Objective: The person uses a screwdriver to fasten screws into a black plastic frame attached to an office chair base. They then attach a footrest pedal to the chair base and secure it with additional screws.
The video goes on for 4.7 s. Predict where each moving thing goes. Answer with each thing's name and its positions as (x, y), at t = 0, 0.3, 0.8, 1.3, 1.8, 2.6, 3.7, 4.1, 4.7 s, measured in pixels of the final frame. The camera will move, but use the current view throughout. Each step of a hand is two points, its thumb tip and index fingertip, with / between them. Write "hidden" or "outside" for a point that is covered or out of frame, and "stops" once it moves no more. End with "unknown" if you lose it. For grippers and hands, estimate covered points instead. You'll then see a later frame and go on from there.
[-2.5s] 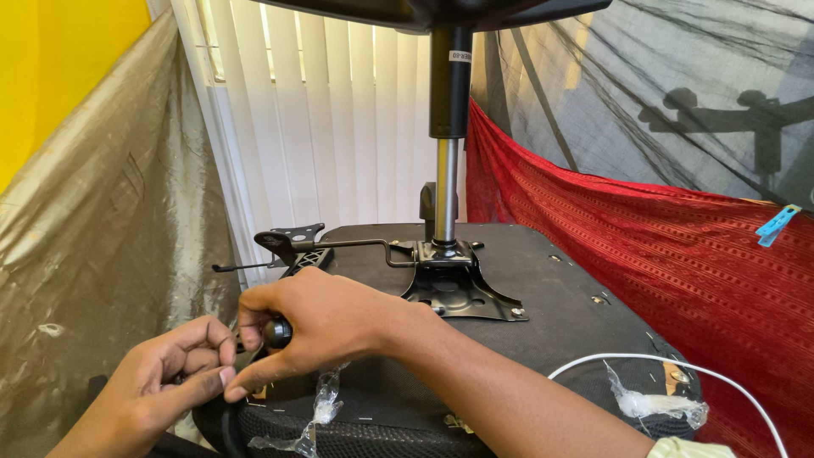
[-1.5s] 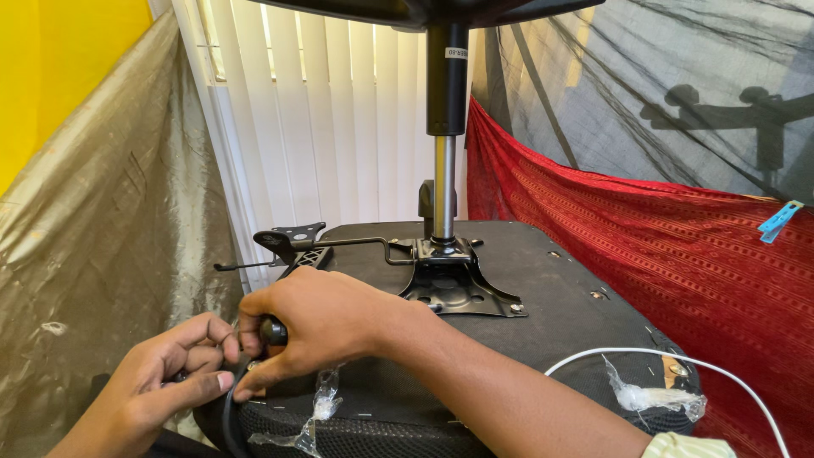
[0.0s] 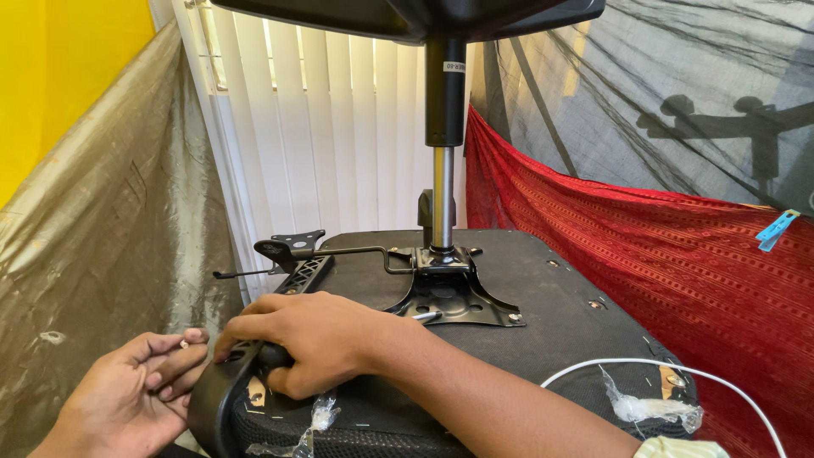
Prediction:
black-handled screwdriver: (272, 356) (277, 351) (277, 347) (271, 352) (268, 355) (295, 347) (338, 301) (319, 305) (345, 259)
black plastic lattice armrest frame: (261, 318) (267, 312) (271, 311) (284, 307) (318, 290) (357, 285) (287, 329) (275, 351) (274, 312)
metal screw: hidden hidden hidden hidden hidden hidden (312, 328) (289, 353) hidden
bunch of spare screws: (163, 382) (141, 383) (156, 381) (161, 373) (212, 345) (264, 342) hidden hidden hidden
left hand: (178, 333)/(194, 339) (147, 333)/(168, 327) (167, 356)/(175, 349) (183, 341)/(207, 345) (173, 262)/(249, 323) (236, 258)/(299, 317) (261, 339)/(237, 372) (253, 354)/(236, 383) (275, 332)/(265, 363)
right hand: (274, 387)/(215, 354) (286, 383)/(213, 345) (278, 385)/(220, 353) (273, 387)/(230, 357) (233, 381)/(254, 357) (262, 360)/(282, 334) (315, 328)/(314, 306) (295, 348)/(297, 328) (328, 264)/(330, 257)

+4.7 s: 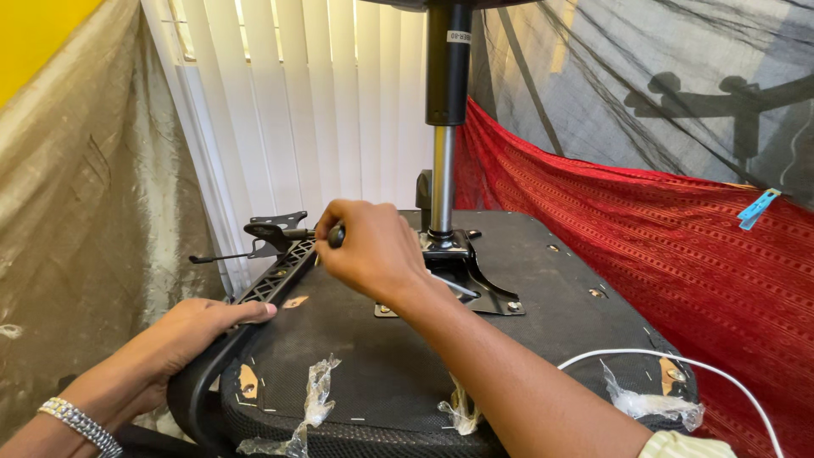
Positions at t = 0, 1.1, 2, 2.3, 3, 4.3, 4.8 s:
black-handled screwdriver: (337, 235) (322, 258) (307, 259) (322, 280) (317, 305) (300, 339) (303, 345)
black plastic lattice armrest frame: (263, 290) (281, 320) (270, 290) (286, 281) (283, 296) (299, 297) (300, 294)
upturned office chair: (443, 290) (443, 290) (454, 274) (453, 267) (434, 287) (434, 279) (434, 279)
metal screw: hidden (284, 308) (298, 293) (293, 294) (282, 298) (254, 356) (256, 355)
left hand: (265, 310)/(256, 341) (272, 316)/(228, 325) (283, 273)/(296, 298) (281, 273)/(279, 309) (246, 320)/(257, 342) (240, 379)/(256, 351) (246, 367)/(259, 348)
right hand: (320, 241)/(321, 233) (289, 295)/(292, 285) (291, 278)/(298, 272) (305, 284)/(305, 266) (285, 307)/(284, 291) (263, 366)/(263, 350) (272, 362)/(266, 350)

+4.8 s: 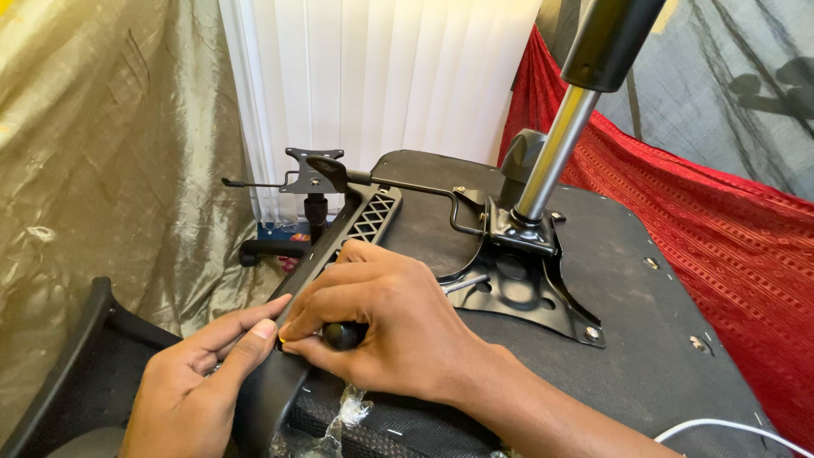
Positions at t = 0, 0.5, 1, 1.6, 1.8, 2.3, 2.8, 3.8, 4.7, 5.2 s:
black-handled screwdriver: (341, 335) (342, 321) (388, 177) (570, 243) (572, 278) (602, 277) (590, 307) (400, 154) (382, 136) (383, 129)
black plastic lattice armrest frame: (337, 254) (353, 231) (339, 257) (338, 271) (344, 270) (357, 265) (344, 273) (355, 256) (357, 257) (359, 251)
upturned office chair: (509, 282) (509, 282) (509, 282) (530, 288) (526, 291) (544, 296) (560, 317) (731, 403) stops
metal screw: (282, 338) (286, 324) (302, 300) (300, 325) (303, 322) (314, 322) (291, 334) (300, 296) (317, 296) (313, 292)
bunch of spare screws: hidden (208, 356) (223, 329) (217, 358) (219, 354) (227, 353) hidden hidden hidden hidden
left hand: (267, 329)/(284, 307) (269, 338)/(275, 311) (289, 307)/(297, 289) (293, 329)/(297, 320) (292, 330)/(301, 313) (299, 329)/(303, 305) (272, 327)/(270, 327) (283, 298)/(303, 277) (301, 306)/(306, 291) (295, 300)/(298, 281)
right hand: (301, 350)/(296, 335) (303, 343)/(278, 311) (360, 11)/(366, 65) (483, 174)/(506, 204) (497, 191)/(530, 227) (554, 170)/(548, 192) (563, 169)/(548, 211) (385, 102)/(392, 5) (367, 44)/outside (369, 42)/outside

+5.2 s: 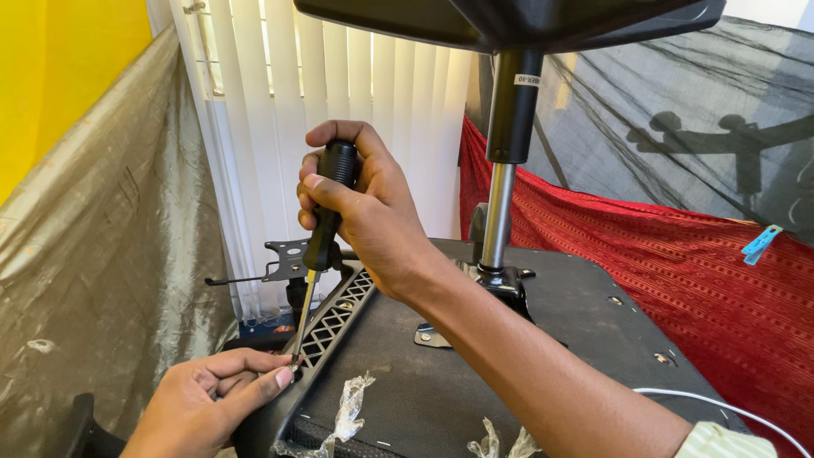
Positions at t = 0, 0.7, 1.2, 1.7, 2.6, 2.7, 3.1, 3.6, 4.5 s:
black-handled screwdriver: (326, 229) (313, 235) (270, 239) (269, 247) (281, 259) (279, 254) (263, 260) (267, 265) (270, 268)
black plastic lattice armrest frame: (331, 324) (324, 329) (309, 335) (309, 335) (305, 344) stops
metal screw: (294, 368) (286, 374) (272, 381) (268, 390) (261, 404) (265, 398) stops
left hand: (279, 376)/(280, 361) (274, 377)/(280, 364) (260, 384)/(268, 371) (271, 373)/(269, 373) (269, 426)/(261, 393) (268, 423)/(259, 396) (264, 422)/(264, 390) stops
right hand: (309, 182)/(311, 143) (293, 184)/(295, 144) (267, 207)/(234, 133) (225, 197)/(239, 163) (259, 207)/(262, 175) (253, 209)/(237, 154) (213, 215)/(227, 155) (205, 232)/(219, 166) (207, 229)/(238, 177)

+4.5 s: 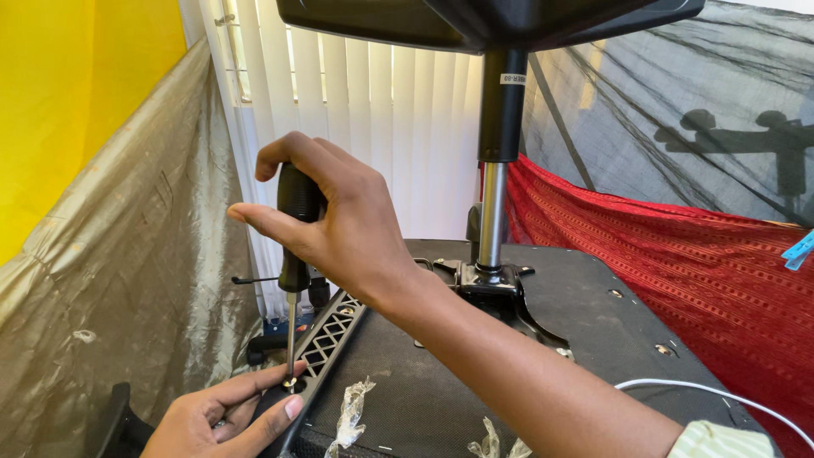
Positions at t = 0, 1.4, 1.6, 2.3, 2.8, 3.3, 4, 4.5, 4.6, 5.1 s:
black-handled screwdriver: (295, 254) (286, 239) (280, 235) (187, 269) (166, 292) (148, 286) (182, 276) (197, 267) (200, 266) (190, 270)
black plastic lattice armrest frame: (331, 332) (326, 323) (320, 322) (266, 349) (244, 362) (240, 356) (248, 352) stops
metal screw: (290, 384) (285, 371) (278, 371) (219, 415) (201, 432) (197, 422) (202, 417) stops
bunch of spare screws: hidden (218, 403) (210, 403) outside hidden hidden outside stops
left hand: (289, 411)/(286, 376) (285, 389)/(290, 366) (280, 393)/(282, 362) (225, 435)/(229, 399) (216, 444)/(215, 420) (203, 446)/(214, 408) (217, 431)/(236, 396) (215, 433)/(231, 398) stops
right hand: (238, 215)/(266, 167) (271, 173)/(258, 142) (281, 186)/(240, 131) (139, 224)/(102, 160) (104, 254)/(91, 196) (71, 280)/(71, 187) (101, 253)/(133, 173) (129, 227)/(157, 178) (148, 225)/(166, 171) (135, 238)/(155, 169)

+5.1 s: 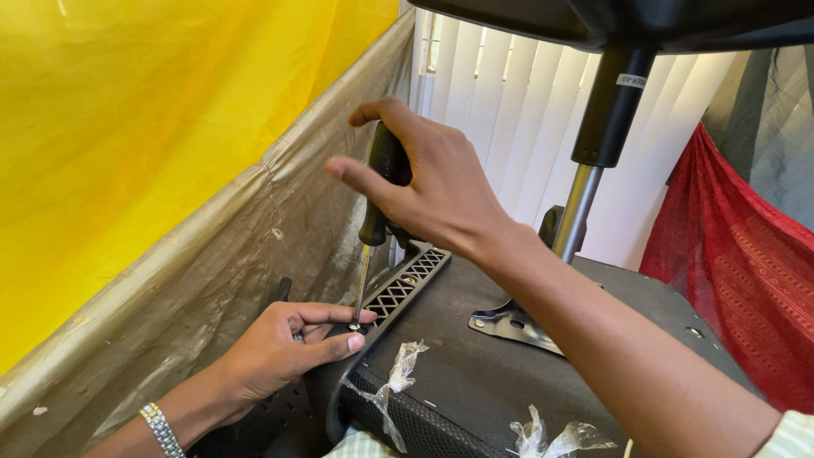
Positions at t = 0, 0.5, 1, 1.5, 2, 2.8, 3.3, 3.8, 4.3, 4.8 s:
black-handled screwdriver: (376, 214) (370, 216) (377, 211) (378, 209) (374, 210) (366, 216) (372, 214) (359, 213) (381, 219) (367, 211)
right hand: (352, 180)/(374, 131) (345, 178)/(365, 128) (343, 141)/(359, 109) (355, 154)/(349, 109) (340, 174)/(345, 129) (336, 159)/(390, 119) (351, 179)/(351, 129) (343, 164)/(326, 107) (357, 172)/(335, 146) (366, 155)/(341, 110)

